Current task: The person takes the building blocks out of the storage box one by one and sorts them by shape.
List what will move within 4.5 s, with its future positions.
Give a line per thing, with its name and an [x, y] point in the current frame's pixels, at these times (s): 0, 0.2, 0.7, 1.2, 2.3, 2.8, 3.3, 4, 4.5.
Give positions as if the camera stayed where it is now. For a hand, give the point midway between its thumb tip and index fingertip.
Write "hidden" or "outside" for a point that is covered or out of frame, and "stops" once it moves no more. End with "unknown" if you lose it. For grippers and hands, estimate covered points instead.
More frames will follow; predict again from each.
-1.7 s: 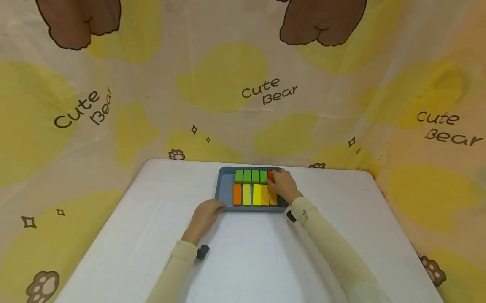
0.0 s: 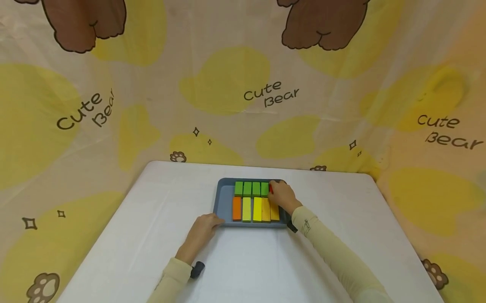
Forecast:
red block: [271, 189] [271, 189] [271, 189] [272, 190] [296, 181] [300, 189] stops
right hand: [267, 189] [267, 189] [267, 190] [267, 190] [290, 181] [294, 189] [294, 188] [293, 183] [273, 178]

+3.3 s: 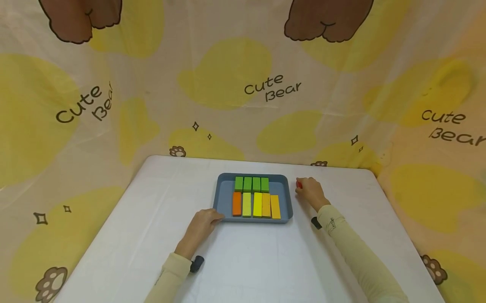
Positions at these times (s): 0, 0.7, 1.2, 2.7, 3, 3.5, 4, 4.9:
green block: [265, 184] [265, 184] [265, 184] [262, 183] [262, 183] [262, 182] [262, 182] [300, 177]
right hand: [295, 184] [294, 178] [274, 174] [259, 181] [259, 183] [258, 185] [258, 184] [295, 174]

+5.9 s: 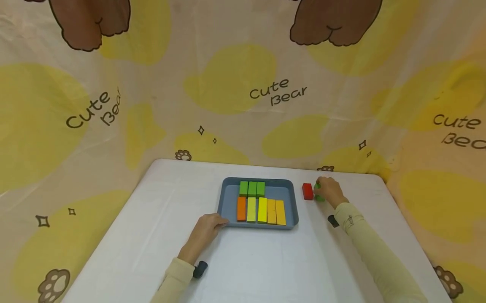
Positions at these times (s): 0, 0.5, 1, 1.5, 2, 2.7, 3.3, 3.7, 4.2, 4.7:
green block: [260, 189] [260, 189] [260, 189] [260, 189] [260, 189] [258, 187] [258, 186] [257, 187] [273, 185] [307, 182]
right hand: [314, 189] [314, 188] [314, 187] [294, 177] [261, 180] [255, 186] [253, 188] [253, 188] [268, 183] [302, 178]

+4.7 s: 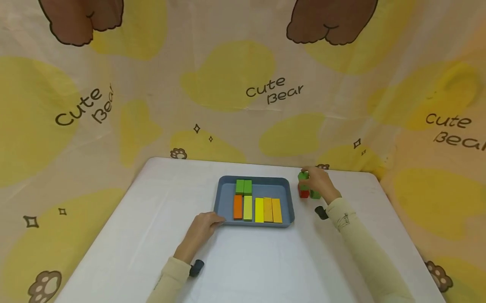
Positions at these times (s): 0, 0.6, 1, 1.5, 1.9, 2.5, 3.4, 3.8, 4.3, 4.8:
green block: [303, 180] [328, 186] [327, 191] stops
right hand: [298, 177] [324, 182] [323, 188] [323, 188] [323, 188] [295, 177] [248, 183] [242, 187] stops

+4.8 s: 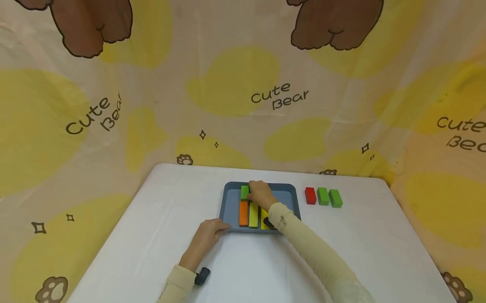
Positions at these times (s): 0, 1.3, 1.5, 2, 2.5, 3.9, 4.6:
green block: [251, 191] [310, 182] [324, 183] [349, 193] [347, 198] hidden [350, 195]
right hand: [247, 195] [303, 178] [319, 180] [343, 188] [343, 194] [319, 182] [258, 184]

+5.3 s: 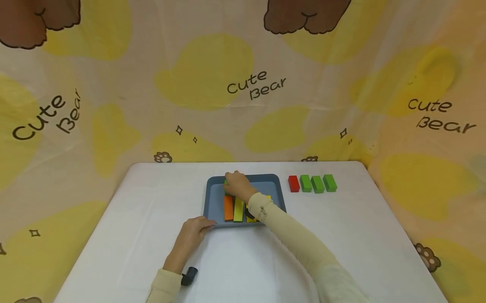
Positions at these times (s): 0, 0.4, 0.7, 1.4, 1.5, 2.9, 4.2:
green block: [226, 184] [226, 184] [226, 184] [228, 185] [229, 184] [341, 175] [339, 180]
right hand: [223, 185] [222, 186] [222, 186] [225, 187] [225, 186] [337, 169] [337, 178]

